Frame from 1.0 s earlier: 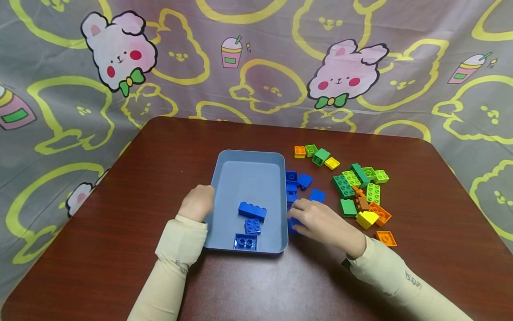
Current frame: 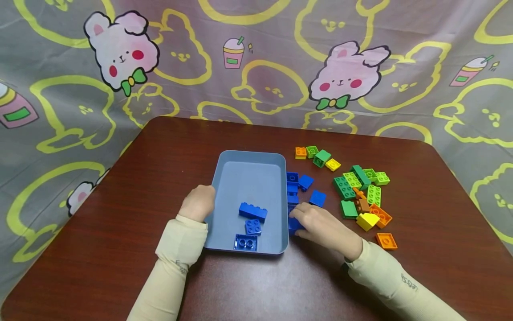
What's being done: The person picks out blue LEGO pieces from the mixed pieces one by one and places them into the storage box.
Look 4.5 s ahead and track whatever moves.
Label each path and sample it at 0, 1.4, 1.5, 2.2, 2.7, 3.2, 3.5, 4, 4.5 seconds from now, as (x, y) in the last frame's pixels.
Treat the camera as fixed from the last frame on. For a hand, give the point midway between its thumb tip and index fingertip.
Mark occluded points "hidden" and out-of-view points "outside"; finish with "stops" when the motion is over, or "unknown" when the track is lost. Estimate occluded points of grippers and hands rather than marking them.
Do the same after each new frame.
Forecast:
blue square LEGO brick: (296, 225) (301, 220) (301, 218) (298, 213) (290, 210) (286, 209) (282, 208) (275, 202) (268, 199)
right hand: (292, 227) (300, 222) (300, 221) (296, 215) (291, 212) (287, 212) (283, 211) (275, 205) (267, 202)

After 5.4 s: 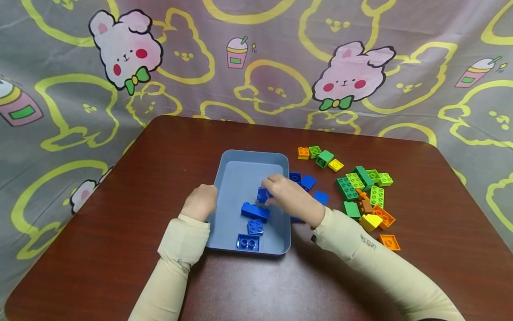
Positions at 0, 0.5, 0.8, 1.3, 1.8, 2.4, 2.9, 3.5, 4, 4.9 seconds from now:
right hand: (262, 198) (259, 199) (256, 197) (254, 198) (253, 201) (252, 201) (252, 199) (262, 189) (274, 186) (295, 188)

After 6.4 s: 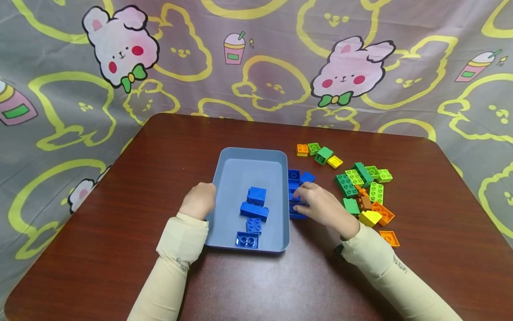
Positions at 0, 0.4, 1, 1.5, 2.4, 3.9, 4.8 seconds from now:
blue rectangular LEGO brick: (297, 210) (297, 210) (298, 210) (298, 209) (299, 207) (292, 192) (276, 181)
right hand: (293, 205) (291, 209) (294, 210) (296, 211) (304, 214) (296, 199) (279, 189)

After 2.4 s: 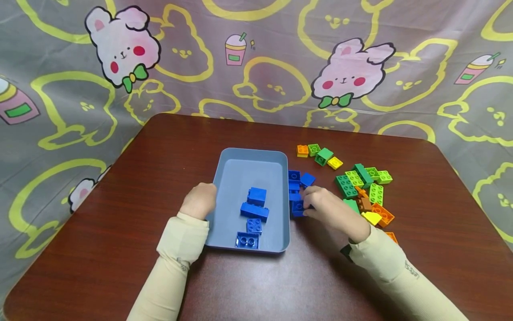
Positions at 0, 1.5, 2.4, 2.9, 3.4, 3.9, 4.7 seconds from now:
blue rectangular LEGO brick: (299, 208) (293, 192) (276, 181) (272, 182) (270, 181) (262, 179) (261, 183)
right hand: (304, 214) (296, 200) (280, 189) (274, 188) (272, 187) (264, 184) (261, 187)

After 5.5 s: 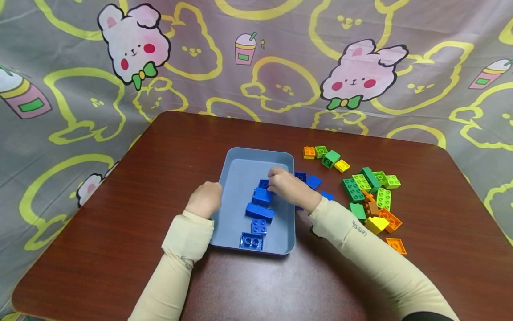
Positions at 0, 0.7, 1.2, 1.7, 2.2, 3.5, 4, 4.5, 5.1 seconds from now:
blue square LEGO brick: (327, 198) (327, 198) (327, 198) (327, 198) (327, 198) (323, 205) (325, 205) (328, 199) (322, 186)
right hand: (266, 189) (270, 185) (285, 182) (303, 188) (318, 199) (321, 205) (321, 205) (323, 198) (315, 186)

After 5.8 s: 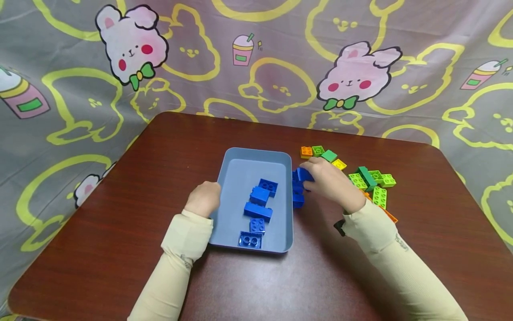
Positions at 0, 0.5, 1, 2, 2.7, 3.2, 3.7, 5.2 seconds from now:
blue square LEGO brick: (304, 175) (290, 171) (279, 169) (269, 170) (268, 173) stops
right hand: (301, 176) (289, 173) (279, 172) (269, 173) (267, 174) (266, 178) (265, 180) (297, 183)

